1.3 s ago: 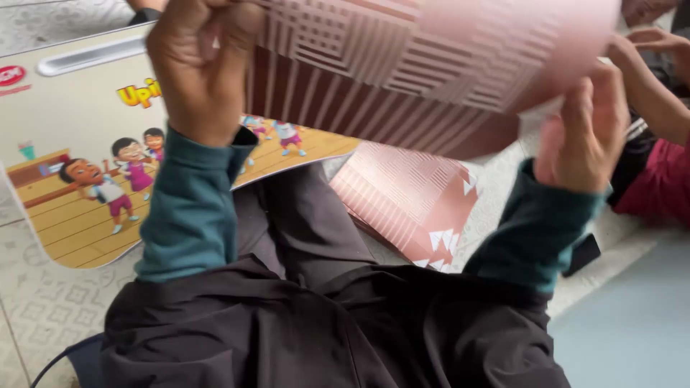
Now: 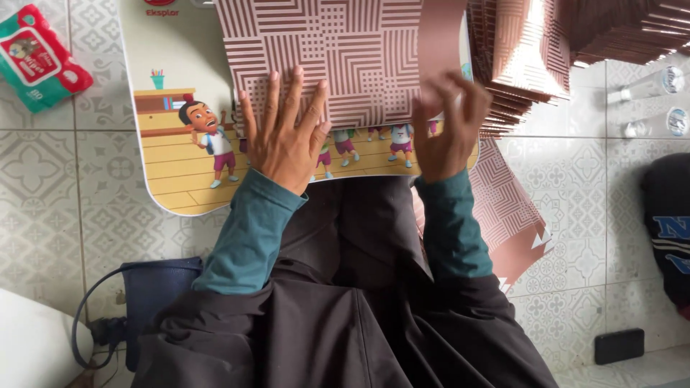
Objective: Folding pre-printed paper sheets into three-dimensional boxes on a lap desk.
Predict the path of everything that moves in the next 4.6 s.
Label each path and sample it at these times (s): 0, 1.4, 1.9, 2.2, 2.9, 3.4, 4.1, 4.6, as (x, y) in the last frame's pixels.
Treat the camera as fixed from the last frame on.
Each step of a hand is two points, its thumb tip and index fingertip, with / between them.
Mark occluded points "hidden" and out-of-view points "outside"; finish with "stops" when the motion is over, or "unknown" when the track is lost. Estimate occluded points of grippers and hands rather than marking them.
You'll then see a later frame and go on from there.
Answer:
rose-gold patterned paper box sheet: (340, 54) (335, 77) (331, 76) (331, 81) (309, 121) (302, 103) (306, 94) (304, 104)
left hand: (329, 120)/(325, 83) (251, 140)/(254, 102) (238, 140)/(256, 105) (282, 134)/(300, 105) (319, 162)/(325, 129) (324, 162)/(315, 122) (317, 160)/(315, 125) (325, 167)/(316, 121)
right hand: (417, 97)/(426, 83) (432, 149)/(436, 134) (345, 143)/(336, 127) (343, 165)/(338, 151) (317, 221)/(315, 209) (296, 65)/(294, 31) (197, 24)/outside (343, 32)/outside

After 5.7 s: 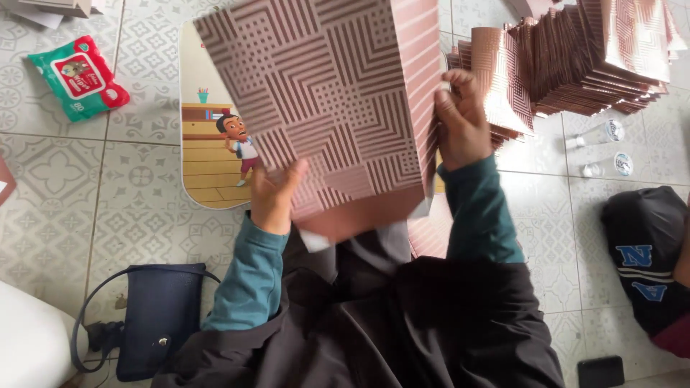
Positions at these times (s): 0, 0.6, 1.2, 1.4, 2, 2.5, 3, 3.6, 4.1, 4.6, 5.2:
rose-gold patterned paper box sheet: (334, 108) (349, 108) (338, 107) (337, 106) (346, 105) (349, 109) (344, 110) (344, 112) (347, 112) (349, 109) (349, 116)
left hand: (300, 168)/(291, 152) (321, 142)/(299, 127) (315, 136)/(284, 99) (318, 134)/(283, 100) (316, 136)/(290, 104) (319, 140)/(291, 104) (317, 148)/(289, 109) (319, 147)/(290, 108) (317, 151)/(291, 111) stops
right hand: (439, 97)/(444, 78) (387, 107)/(398, 113) (375, 87)/(376, 52) (379, 66)/(358, 14) (294, 82)/(271, 58) (286, 89)/(269, 62) (288, 85)/(269, 58) (292, 81)/(272, 57) (294, 88)/(274, 63) unknown

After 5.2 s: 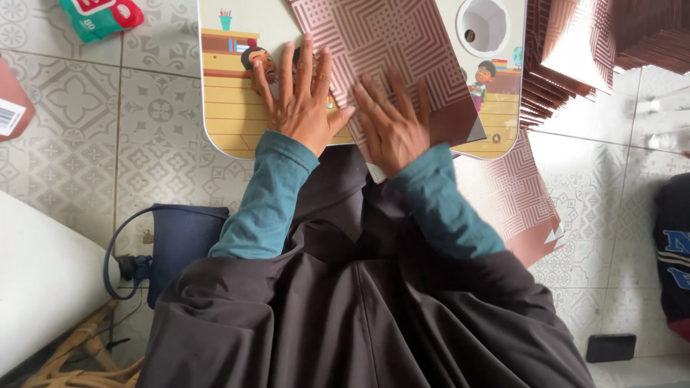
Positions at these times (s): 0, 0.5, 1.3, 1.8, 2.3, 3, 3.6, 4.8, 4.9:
rose-gold patterned paper box sheet: (390, 65) (390, 60) (377, 60) (360, 45) (368, 54) (365, 55) (376, 54) (452, 345) (449, 347)
left hand: (349, 107)/(325, 48) (397, 38)/outside (376, 40)/(370, 9) (390, 38)/outside (384, 41)/outside (381, 44)/outside (384, 41)/outside outside/(483, 342) (435, 384)/(478, 339)
right hand: (364, 116)/(357, 83) (374, 123)/(370, 88) (403, 198)/(402, 184) (413, 32)/(409, 4) (394, 21)/outside (399, 36)/outside (440, 152)/(444, 126) outside/(502, 339) outside/(494, 352)

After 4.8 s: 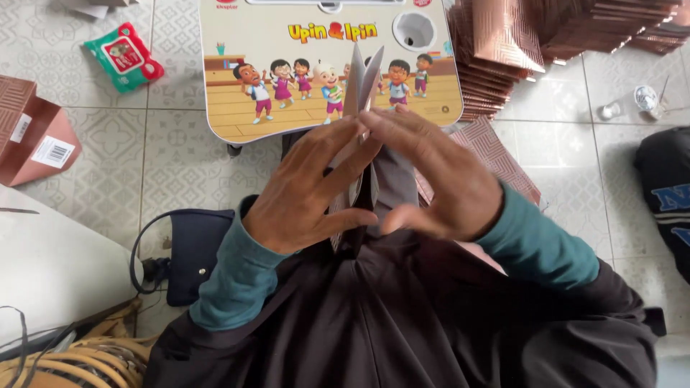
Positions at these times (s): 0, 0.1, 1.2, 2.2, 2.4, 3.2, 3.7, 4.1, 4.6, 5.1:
rose-gold patterned paper box sheet: (356, 145) (355, 149) (376, 157) (363, 155) (363, 154) (356, 147) (367, 153) (364, 162) (364, 154) (364, 152)
left hand: (376, 221)/(377, 142) (373, 214)/(374, 141) (346, 179)/(360, 166) (350, 207)/(333, 186) (349, 219)/(342, 182) (345, 188)/(338, 197) (348, 181)/(346, 183) (347, 176)/(349, 186) (377, 194)/(374, 184) (375, 192)/(376, 188)
right hand: (378, 221)/(375, 118) (365, 240)/(371, 126) (416, 183)/(383, 146) (370, 212)/(361, 171) (370, 211)/(360, 176) (358, 206)/(355, 202) (390, 194)/(386, 188) (401, 195)/(392, 176) (393, 196)/(393, 181) (391, 194)/(394, 190)

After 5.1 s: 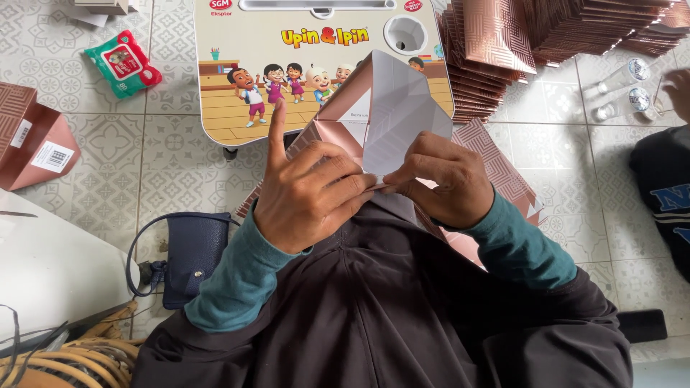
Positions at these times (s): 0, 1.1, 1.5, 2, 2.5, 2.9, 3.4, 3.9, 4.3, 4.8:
rose-gold patterned paper box sheet: (361, 145) (364, 195) (373, 209) (370, 208) (366, 202) (366, 150) (375, 160) (375, 155) (363, 152) (364, 141)
left hand: (372, 186)/(372, 181) (329, 166)/(354, 147) (344, 174)/(363, 167) (335, 167)/(351, 161) (329, 157)/(340, 154) (401, 243)/(375, 168) (356, 217)/(348, 220) (355, 183)/(367, 171) (360, 236)/(364, 181) (361, 209)/(355, 192)
right hand: (389, 188)/(392, 184) (394, 232)/(397, 209) (374, 162)/(376, 147) (372, 153)/(378, 151) (401, 129)/(404, 141) (413, 102)/(415, 100) (399, 224)/(378, 220) (422, 201)/(387, 179) (392, 216)/(394, 185) (386, 203)/(379, 180)

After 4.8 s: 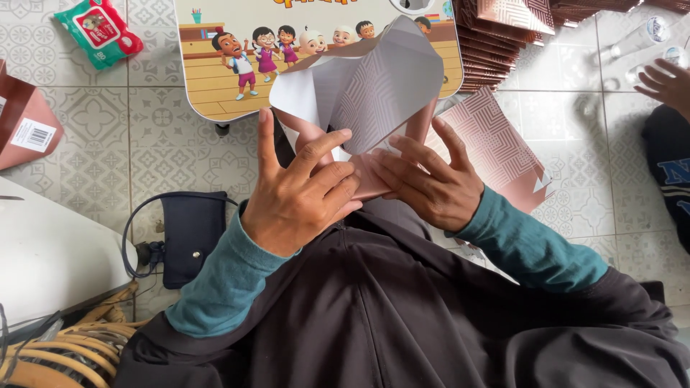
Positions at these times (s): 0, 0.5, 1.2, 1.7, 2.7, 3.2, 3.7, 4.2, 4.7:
rose-gold patterned paper box sheet: (361, 121) (355, 117) (373, 119) (370, 122) (361, 122) (353, 133) (363, 185) (369, 200) (368, 200)
left hand: (358, 193)/(352, 176) (359, 176)/(351, 178) (370, 147)/(375, 153) (370, 172)/(376, 175) (372, 168)/(375, 167) (361, 191)/(363, 185) (327, 160)/(346, 143) (338, 161)/(356, 155) (338, 158)/(354, 154)
right hand: (384, 187)/(378, 163) (375, 184)/(371, 172) (399, 162)/(400, 164) (403, 164)/(402, 143) (385, 175)/(389, 172) (400, 192)/(396, 188) (391, 225)/(386, 190) (374, 146)/(376, 132) (362, 150)/(365, 142)

